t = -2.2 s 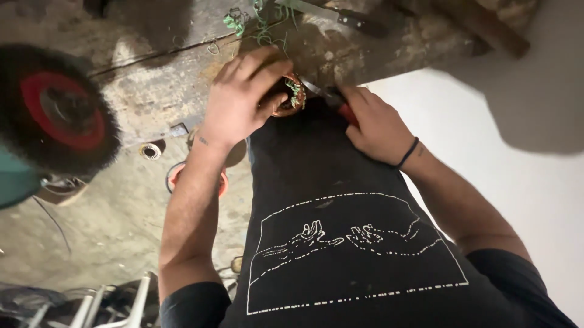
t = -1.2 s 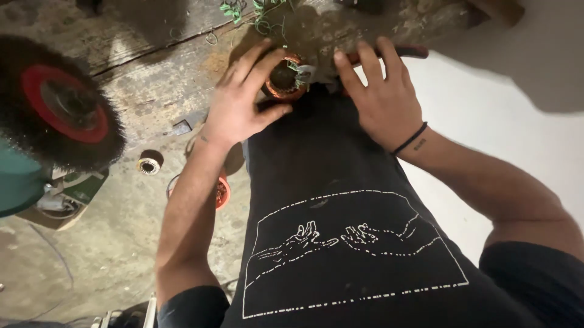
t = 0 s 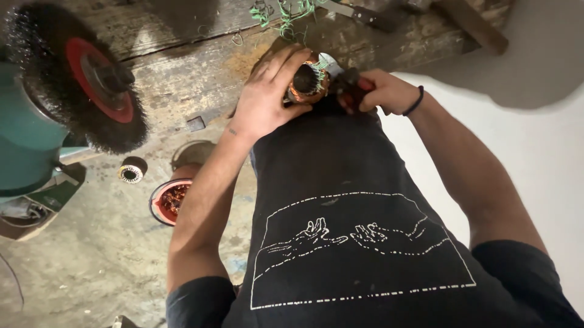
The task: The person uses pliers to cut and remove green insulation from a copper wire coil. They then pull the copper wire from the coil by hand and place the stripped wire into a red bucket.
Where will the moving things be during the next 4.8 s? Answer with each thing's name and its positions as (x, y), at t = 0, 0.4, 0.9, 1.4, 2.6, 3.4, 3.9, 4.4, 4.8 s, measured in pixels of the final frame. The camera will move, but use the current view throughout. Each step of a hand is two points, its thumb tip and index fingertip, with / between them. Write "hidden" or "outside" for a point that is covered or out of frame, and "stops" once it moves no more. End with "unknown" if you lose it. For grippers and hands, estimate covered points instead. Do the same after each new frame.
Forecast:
copper wire coil (motor stator): (307, 79) (303, 78) (305, 85) hidden (224, 122) (229, 113) (233, 110) (240, 109) (245, 106)
red-handled pliers: (346, 82) (344, 92) (336, 117) (346, 77) (308, 90) (293, 79) (292, 88) (294, 96) (294, 96)
left hand: (306, 110)/(307, 53) (303, 111)/(300, 50) (310, 106)/(293, 55) (300, 108)/(263, 63) (223, 101)/(221, 80) (238, 100)/(230, 88) (236, 99)/(230, 87) (237, 103)/(231, 93) (243, 105)/(237, 99)
right hand: (366, 107)/(344, 97) (360, 112)/(328, 107) (349, 112)/(327, 122) (350, 93)/(329, 80) (328, 108)/(300, 73) (314, 85)/(291, 59) (308, 97)/(307, 82) (309, 112)/(301, 94) (310, 109)/(298, 94)

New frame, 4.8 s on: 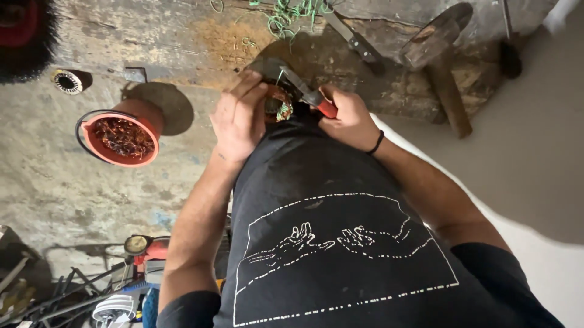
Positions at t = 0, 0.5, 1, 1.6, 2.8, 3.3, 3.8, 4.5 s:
copper wire coil (motor stator): (275, 100) (278, 96) (279, 94) (279, 94) (275, 84) (277, 87) (276, 90) (272, 96)
red-handled pliers: (312, 97) (369, 57) (332, 63) (346, 79) (337, 92) (329, 88) (324, 71) (325, 86)
left hand: (262, 92)/(262, 86) (269, 102)/(270, 93) (283, 67)/(276, 27) (271, 79)/(283, 45) (266, 106)/(275, 80) (267, 113)/(283, 82) (271, 116)/(280, 84) (291, 111)/(261, 59)
right hand: (324, 116)/(317, 95) (367, 91)/(354, 48) (343, 85)/(342, 54) (360, 95)/(358, 53) (354, 108)/(345, 66) (348, 100)/(338, 64) (353, 85)/(331, 39) (341, 102)/(344, 90)

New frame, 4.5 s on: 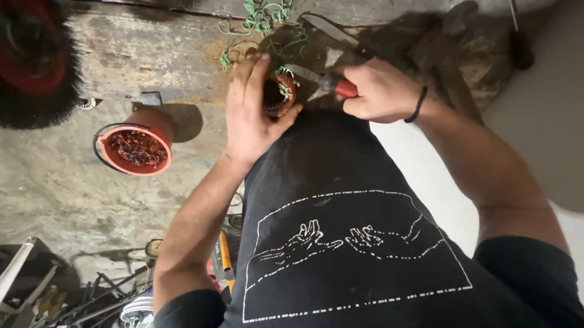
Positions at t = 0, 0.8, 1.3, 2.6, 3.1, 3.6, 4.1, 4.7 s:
copper wire coil (motor stator): (277, 94) (279, 94) (279, 94) (278, 97) (286, 100) (303, 96) (280, 98) (272, 88)
red-handled pliers: (332, 83) (326, 72) (326, 72) (400, 72) (350, 75) (355, 98) (324, 93) (314, 96)
left hand: (298, 109)/(266, 58) (298, 108)/(274, 62) (299, 108)/(275, 66) (295, 112)/(275, 64) (301, 57)/(306, 32) (305, 95)/(306, 74) (285, 112)/(287, 73) (281, 103)/(281, 57)
right hand: (349, 99)/(352, 86) (351, 87)/(330, 38) (352, 88)/(330, 38) (405, 101)/(379, 72) (366, 106)/(354, 78) (372, 121)/(361, 83) (346, 109)/(338, 69) (325, 117)/(321, 80)

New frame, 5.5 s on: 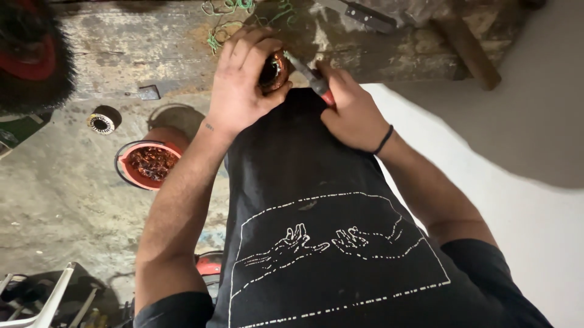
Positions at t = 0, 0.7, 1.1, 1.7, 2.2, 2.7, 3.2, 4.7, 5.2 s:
copper wire coil (motor stator): (273, 71) (275, 70) (276, 71) (274, 75) (265, 79) (252, 84) (268, 81) (287, 71) (251, 57)
red-handled pliers: (317, 83) (319, 71) (317, 79) (315, 85) (364, 67) (325, 72) (322, 74) (352, 54) (317, 75)
left hand: (284, 85)/(278, 42) (288, 84)/(280, 42) (287, 84)/(279, 42) (286, 85)/(277, 44) (283, 91)/(270, 44) (240, 27)/outside (263, 59)/(261, 44) (260, 61)/(254, 52) (276, 70)/(271, 40)
right hand: (323, 109)/(319, 62) (333, 88)/(329, 41) (326, 106)/(316, 98) (329, 114)/(305, 93) (370, 94)/(354, 72) (343, 90)/(327, 52) (344, 89)/(325, 49) (371, 80)/(336, 59) (340, 92)/(308, 81)

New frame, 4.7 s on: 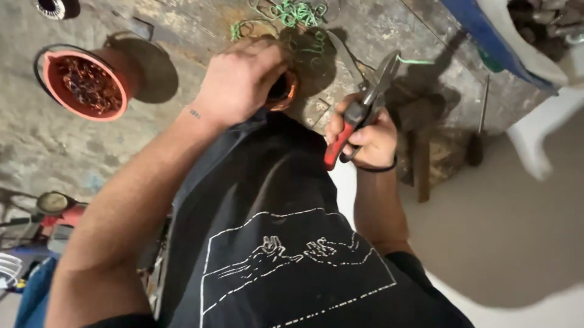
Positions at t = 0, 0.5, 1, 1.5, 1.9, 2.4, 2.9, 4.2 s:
copper wire coil (motor stator): (280, 89) (252, 58) (252, 58) (252, 58) (232, 81) (294, 85) (372, 55) (356, 17)
red-handled pliers: (357, 112) (318, 110) (348, 23) (311, 18) (240, 33) stops
bunch of green insulation scraps: (294, 15) (294, 15) (294, 15) (294, 15) (294, 15) (294, 15) (294, 15) (223, 17)
left hand: (279, 72)/(279, 62) (293, 89)/(304, 64) (194, 4)/outside (194, 15)/outside (183, 12)/outside (201, 69)/outside (203, 53)/outside outside
right hand: (357, 138)/(339, 107) (327, 134)/(306, 111) (355, 48)/(364, 5) (318, 44)/(333, 9) (198, 87)/(215, 51) (280, 82)/(293, 73) (373, 57)/(385, 45) (245, 74)/(251, 43)

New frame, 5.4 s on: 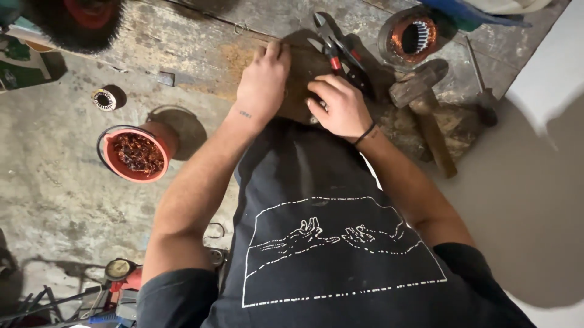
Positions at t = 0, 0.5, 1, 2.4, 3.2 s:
bunch of green insulation scraps: hidden hidden (164, 98) (154, 89) (178, 101)
left hand: (277, 78)/(281, 45) (270, 70)/(271, 60) (191, 91)/(186, 83) (201, 75)/(201, 73) (207, 61)/(226, 56)
right hand: (309, 101)/(311, 87) (305, 101)/(304, 88) (252, 92)/(256, 63) (241, 76)/(239, 68) (225, 81)/(215, 72)

